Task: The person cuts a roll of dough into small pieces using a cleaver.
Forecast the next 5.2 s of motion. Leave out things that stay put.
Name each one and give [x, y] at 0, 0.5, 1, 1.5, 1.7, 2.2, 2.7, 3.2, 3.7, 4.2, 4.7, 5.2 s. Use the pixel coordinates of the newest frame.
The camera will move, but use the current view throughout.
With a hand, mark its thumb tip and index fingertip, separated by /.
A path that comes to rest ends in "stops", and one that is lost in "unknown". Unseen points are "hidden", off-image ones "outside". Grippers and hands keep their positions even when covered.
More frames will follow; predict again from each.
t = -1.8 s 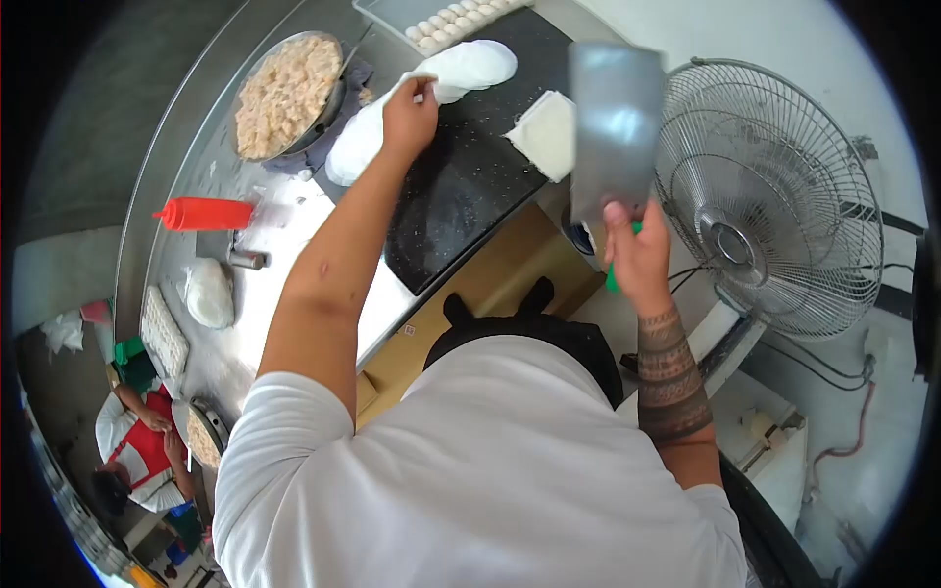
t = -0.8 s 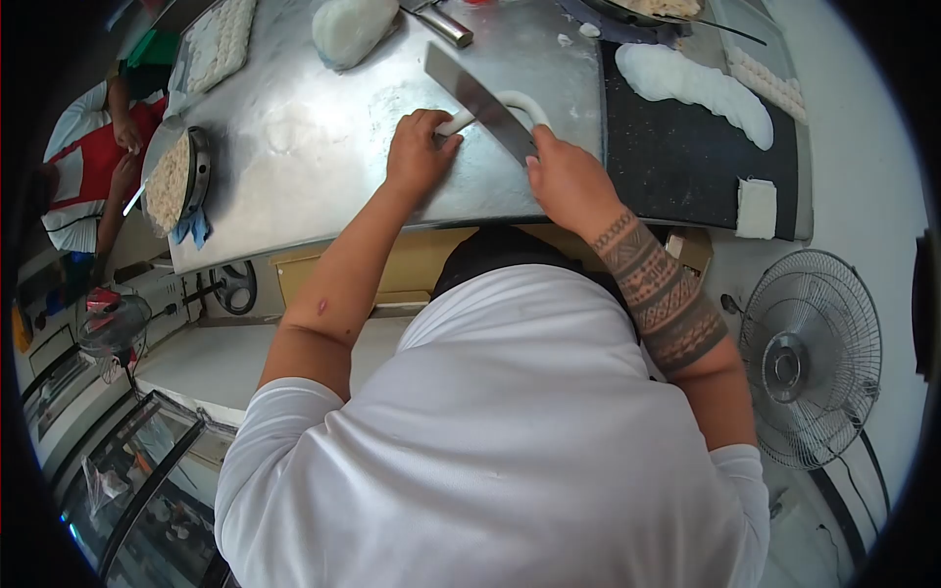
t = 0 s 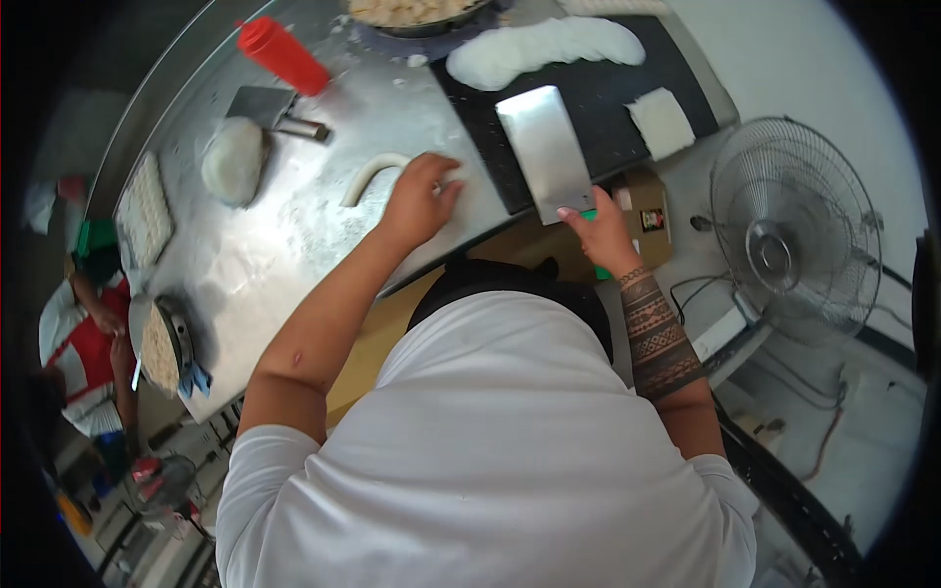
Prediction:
cleaver with green handle: [547, 157] [675, 142] [648, 151] [571, 223] [573, 206] [573, 218] [567, 198] [581, 178] [593, 163] [607, 166] [620, 195] [545, 190]
small piece of white dough: [438, 188] hidden hidden hidden hidden hidden hidden [543, 162] [543, 162] [543, 162] [534, 157] [569, 137]
left hand: [458, 185]/[458, 166] [590, 189]/[591, 145] [620, 179]/[624, 122] [582, 197]/[601, 156] [582, 176]/[598, 138] [581, 199]/[617, 165] [577, 181]/[615, 151] [595, 164]/[637, 133] [608, 144]/[649, 117] [628, 137]/[658, 110] [549, 140]/[543, 129] [585, 114]/[591, 101]
right hand: [563, 204]/[576, 190] [671, 183]/[674, 189] [648, 187]/[648, 193] [589, 248]/[589, 230] [590, 231]/[590, 214] [580, 243]/[587, 223] [572, 230]/[580, 211] [582, 208]/[594, 193] [595, 190]/[607, 178] [614, 191]/[623, 178] [641, 240]/[645, 223] [560, 227]/[571, 220]

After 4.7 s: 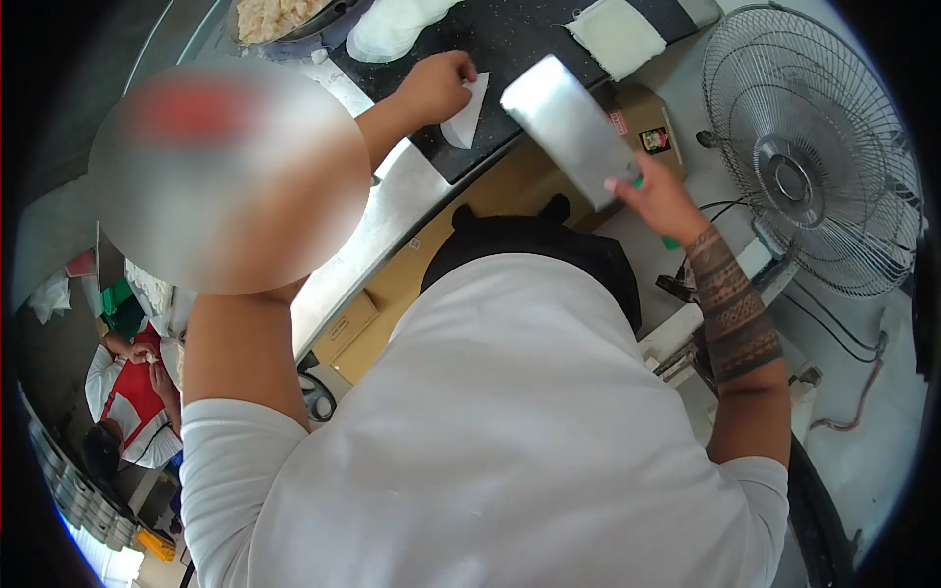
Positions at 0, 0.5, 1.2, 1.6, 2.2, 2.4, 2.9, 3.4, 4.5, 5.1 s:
cleaver with green handle: [573, 132] [481, 148] [693, 24] [521, 61] [280, 216] [290, 199] [562, 132] [673, 22] [523, 100] [528, 88]
long roll of white dough: hidden hidden hidden [321, 164] [320, 162] hidden hidden hidden hidden [367, 176]
small piece of white dough: [465, 113] [482, 85] outside hidden hidden hidden hidden hidden hidden hidden
small piece of white dough: hidden hidden hidden hidden [303, 206] [288, 211] [472, 128] hidden [479, 115] [479, 115]
left hand: [475, 89]/[468, 78] [488, 53]/[494, 35] outside [312, 201]/[290, 195] [301, 216]/[287, 211] [288, 217]/[274, 211] [463, 136]/[468, 127] unknown
right hand: [608, 183]/[615, 158] [506, 186]/[525, 172] [669, 77]/[664, 81] [539, 123]/[544, 117] [335, 211]/[334, 206] [353, 216]/[359, 200] [572, 177]/[583, 183] [640, 69]/[642, 77] [539, 121]/[554, 96] [534, 126]/[553, 101]

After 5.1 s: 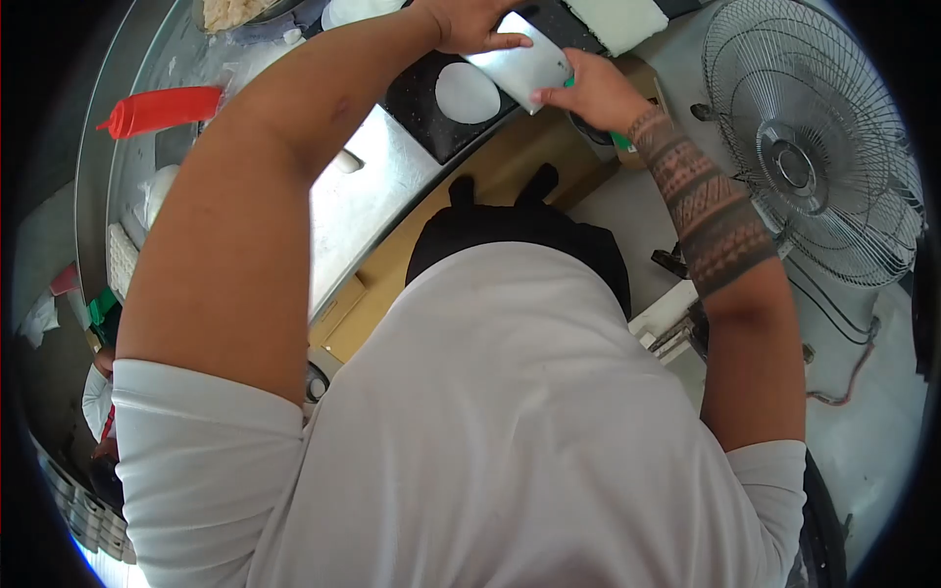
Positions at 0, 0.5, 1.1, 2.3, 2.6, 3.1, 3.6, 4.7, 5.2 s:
cleaver with green handle: [523, 62] [532, 63] [539, 61] [563, 62] [539, 167] [464, 127] [595, 101] [239, 192] [303, 143]
long roll of white dough: [350, 160] [350, 160] [350, 160] [350, 160] [350, 160] hidden hidden [298, 150] [312, 146]
small piece of white dough: [466, 93] [466, 93] [466, 93] [466, 93] [456, 99] [475, 58] outside hidden hidden
left hand: [527, 49]/outside [532, 45]/outside [539, 43]/outside [560, 22]/outside [498, 77]/[474, 78] [490, 31]/[490, 21] outside [284, 190]/[268, 182] [276, 200]/[261, 187]
right hand: [531, 103]/[550, 75] [545, 97]/[572, 73] [549, 99]/[572, 78] [576, 93]/[597, 80] [585, 214]/[598, 194] [492, 161]/[514, 141] [616, 167]/[628, 157] [307, 190]/[309, 180] [366, 175]/[369, 151]

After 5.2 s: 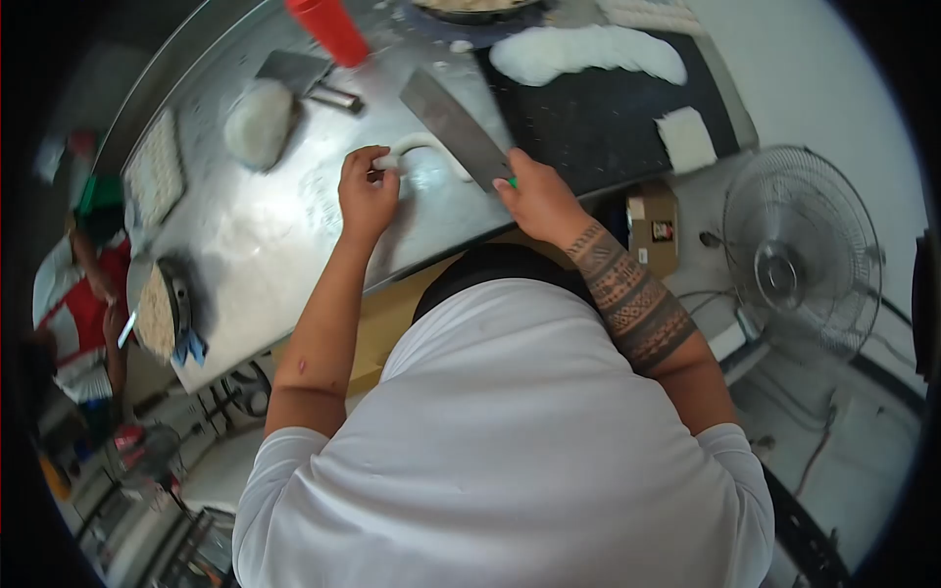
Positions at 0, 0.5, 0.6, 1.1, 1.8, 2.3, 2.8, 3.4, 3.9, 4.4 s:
cleaver with green handle: [460, 131] [621, 194] [629, 190] [775, 162] [583, 195] [601, 192] [604, 203] [613, 192] [613, 201] [598, 209]
small piece of white dough: [385, 162] [584, 175] [588, 177] hidden hidden [603, 159] stops
left hand: [391, 167]/[385, 147] [559, 176]/[568, 166] [559, 179]/[569, 170] [628, 194]/[641, 143] [590, 182]/[625, 152] [610, 166]/[636, 135] [613, 185]/[652, 160] [625, 178]/[666, 149] [631, 183]/[674, 165] [619, 194]/[661, 173]
right hand: [500, 184]/[509, 167] [623, 236]/[624, 238] [632, 236]/[632, 237] [766, 181]/[754, 185] [594, 226]/[595, 210] [612, 219]/[619, 201] [608, 231]/[619, 213] [615, 219]/[626, 206] [612, 226]/[622, 216] [595, 233]/[606, 224]

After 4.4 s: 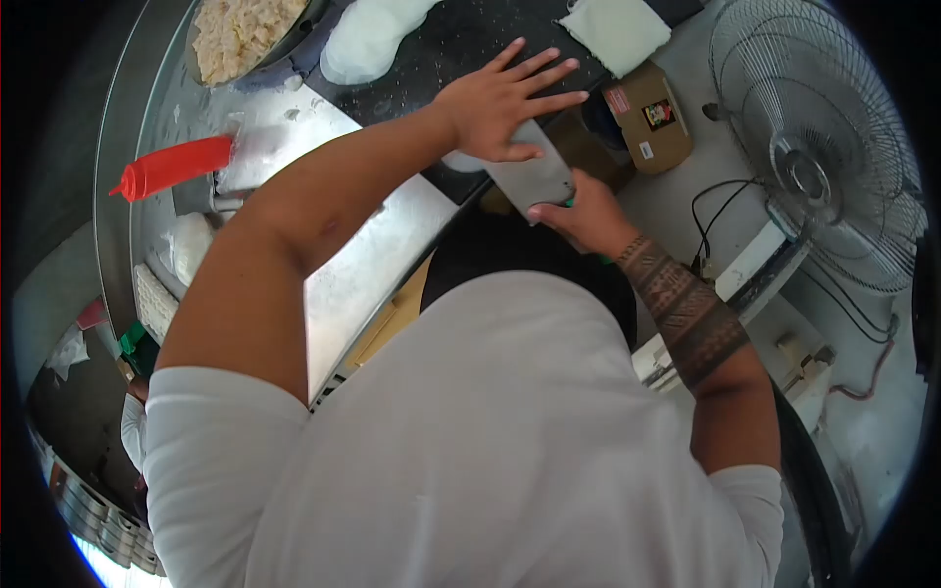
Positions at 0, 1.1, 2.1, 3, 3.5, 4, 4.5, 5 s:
cleaver with green handle: [529, 171] [547, 170] [544, 141] [591, 61] [276, 236] [281, 253] [542, 140] [702, 27]
long roll of white dough: [340, 242] [340, 242] [340, 242] [320, 210] [295, 236] [330, 218] [350, 209] [350, 209]
small piece of white dough: [463, 159] [467, 155] outside hidden hidden hidden hidden hidden
small piece of white dough: hidden hidden hidden hidden hidden [297, 256] [457, 162] [465, 152]
left hand: [543, 147]/[586, 97] [517, 101]/[491, 103] unknown
right hand: [532, 208]/[550, 180] [574, 227]/[591, 205] [562, 217]/[577, 195] [596, 126]/[600, 121] [342, 249]/[332, 231] [340, 256]/[337, 246] [557, 195]/[568, 189] [700, 61]/[694, 73]

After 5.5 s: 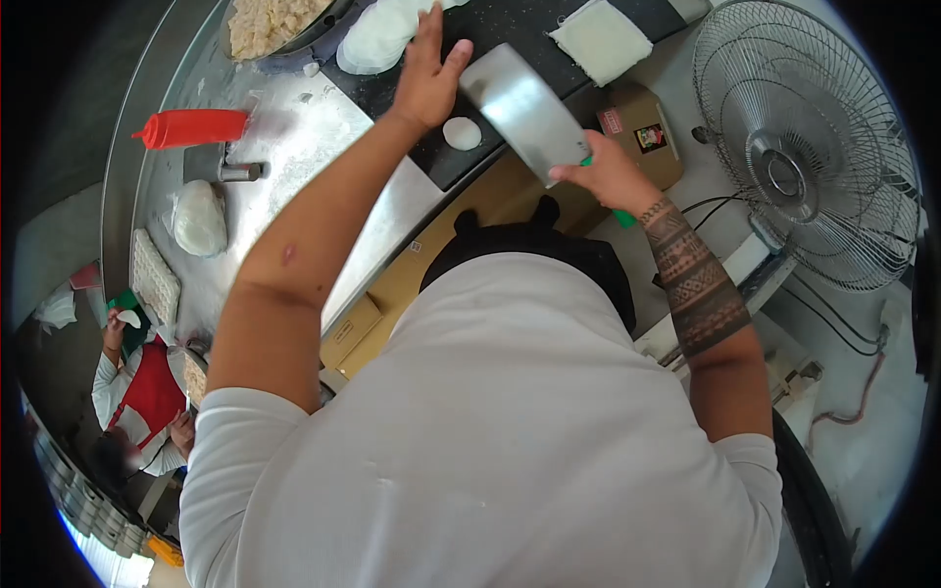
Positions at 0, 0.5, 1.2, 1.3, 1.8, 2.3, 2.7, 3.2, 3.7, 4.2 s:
cleaver with green handle: [526, 115] [525, 170] [523, 142] [521, 118] [532, 115] [545, 125] [492, 166] [541, 89] [557, 78] [549, 147]
small piece of white dough: [462, 134] [462, 134] [462, 134] [462, 134] [462, 134] [462, 134] [462, 134] [462, 134] [458, 115] outside
left hand: [483, 52]/[447, 5] [526, 147]/[542, 91] [529, 120]/[557, 70] [521, 89]/[548, 35] [528, 94]/[562, 37] [543, 106]/[586, 54] [499, 140]/[540, 95] [529, 38]/[526, 3] [453, 98]/[449, 84] outside
right hand: [553, 165]/[569, 148] [542, 205]/[549, 169] [534, 181]/[554, 150] [529, 149]/[551, 119] [535, 150]/[559, 118] [542, 160]/[569, 138] [496, 199]/[520, 170] [558, 138]/[580, 125] [566, 127]/[590, 118] [571, 204]/[586, 191]

